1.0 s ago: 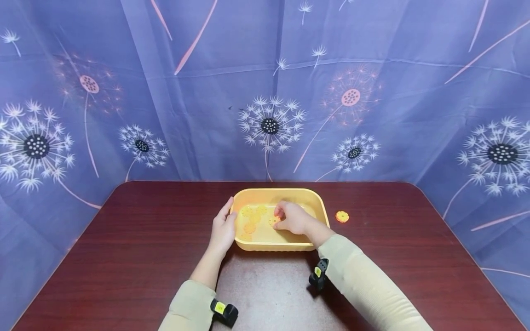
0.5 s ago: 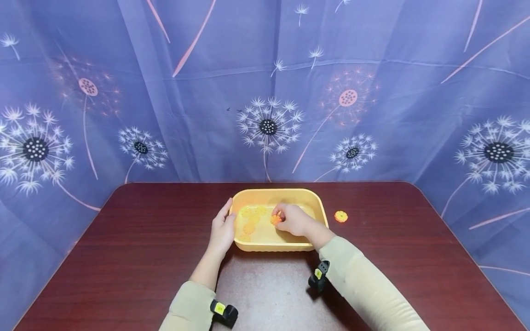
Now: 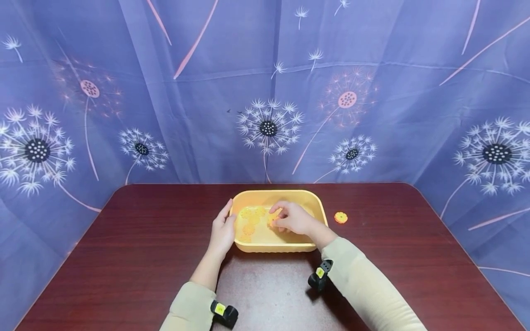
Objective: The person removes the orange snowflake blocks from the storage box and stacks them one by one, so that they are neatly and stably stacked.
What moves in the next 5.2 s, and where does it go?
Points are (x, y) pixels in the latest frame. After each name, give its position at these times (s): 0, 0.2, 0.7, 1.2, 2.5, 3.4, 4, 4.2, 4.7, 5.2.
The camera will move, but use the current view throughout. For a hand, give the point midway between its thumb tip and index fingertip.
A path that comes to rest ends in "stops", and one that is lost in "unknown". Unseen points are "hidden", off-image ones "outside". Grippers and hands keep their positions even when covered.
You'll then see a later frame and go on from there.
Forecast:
orange snowflake block: (273, 221) (273, 219) (275, 209) (285, 204) (313, 198) (336, 197) (342, 201) (344, 202) (343, 208) (343, 213)
right hand: (274, 219) (275, 215) (276, 207) (287, 204) (317, 196) (338, 196) (347, 198) (349, 200) (348, 206) (348, 210)

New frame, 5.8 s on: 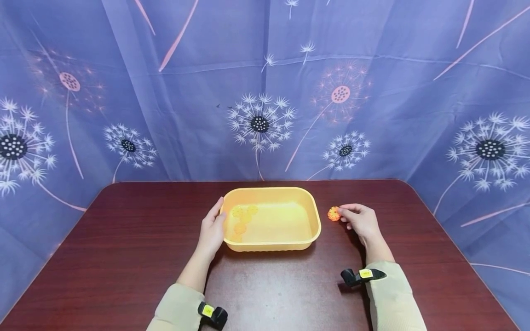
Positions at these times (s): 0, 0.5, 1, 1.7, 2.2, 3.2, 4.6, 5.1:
right hand: (342, 209) (343, 210) (343, 210) (334, 200) (321, 193) (283, 203) (243, 223) (242, 228)

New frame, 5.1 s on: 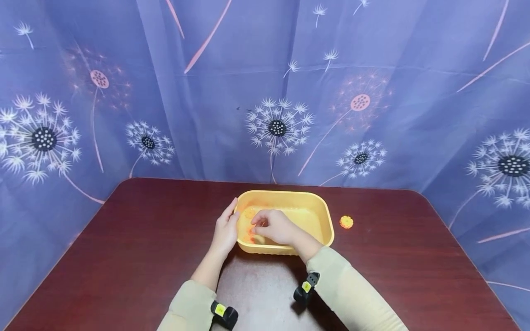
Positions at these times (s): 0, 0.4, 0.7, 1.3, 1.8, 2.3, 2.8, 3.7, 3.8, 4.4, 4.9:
orange snowflake block: (252, 231) (252, 231) (250, 232) (252, 232) (252, 233) (252, 232) (254, 228) (265, 217) (268, 215) (281, 210) (289, 206)
right hand: (255, 229) (254, 237) (254, 238) (253, 234) (253, 237) (257, 233) (258, 230) (269, 216) (272, 216) (285, 210) (293, 206)

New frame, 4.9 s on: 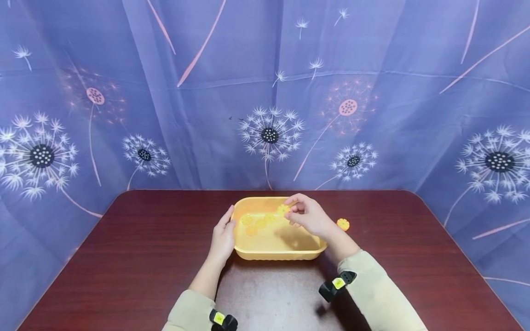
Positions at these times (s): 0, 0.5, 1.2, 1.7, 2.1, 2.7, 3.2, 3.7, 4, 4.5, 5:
orange snowflake block: (284, 211) (290, 207) (302, 205) (309, 202) (314, 203) (329, 203) (337, 204) (339, 205) (342, 204) (344, 207) (344, 214)
right hand: (287, 211) (295, 208) (307, 204) (313, 203) (319, 203) (333, 205) (341, 205) (344, 205) (347, 205) (348, 207) (350, 212)

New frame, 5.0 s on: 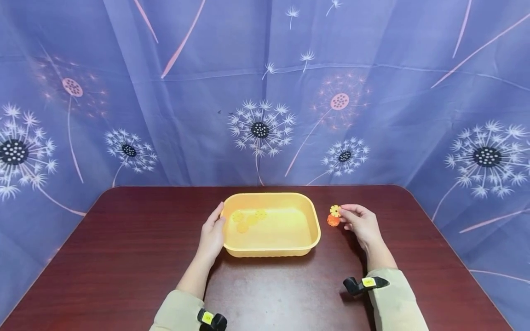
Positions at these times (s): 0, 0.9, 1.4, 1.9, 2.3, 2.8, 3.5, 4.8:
right hand: (341, 209) (341, 213) (341, 214) (342, 214) (343, 214) (343, 212) (339, 203) (299, 199)

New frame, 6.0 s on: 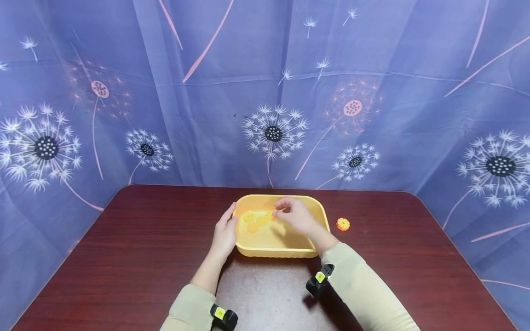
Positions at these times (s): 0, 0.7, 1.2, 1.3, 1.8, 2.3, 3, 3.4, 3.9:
right hand: (277, 210) (273, 217) (274, 220) (275, 221) (277, 226) (276, 226) (277, 226) (278, 224) (281, 218)

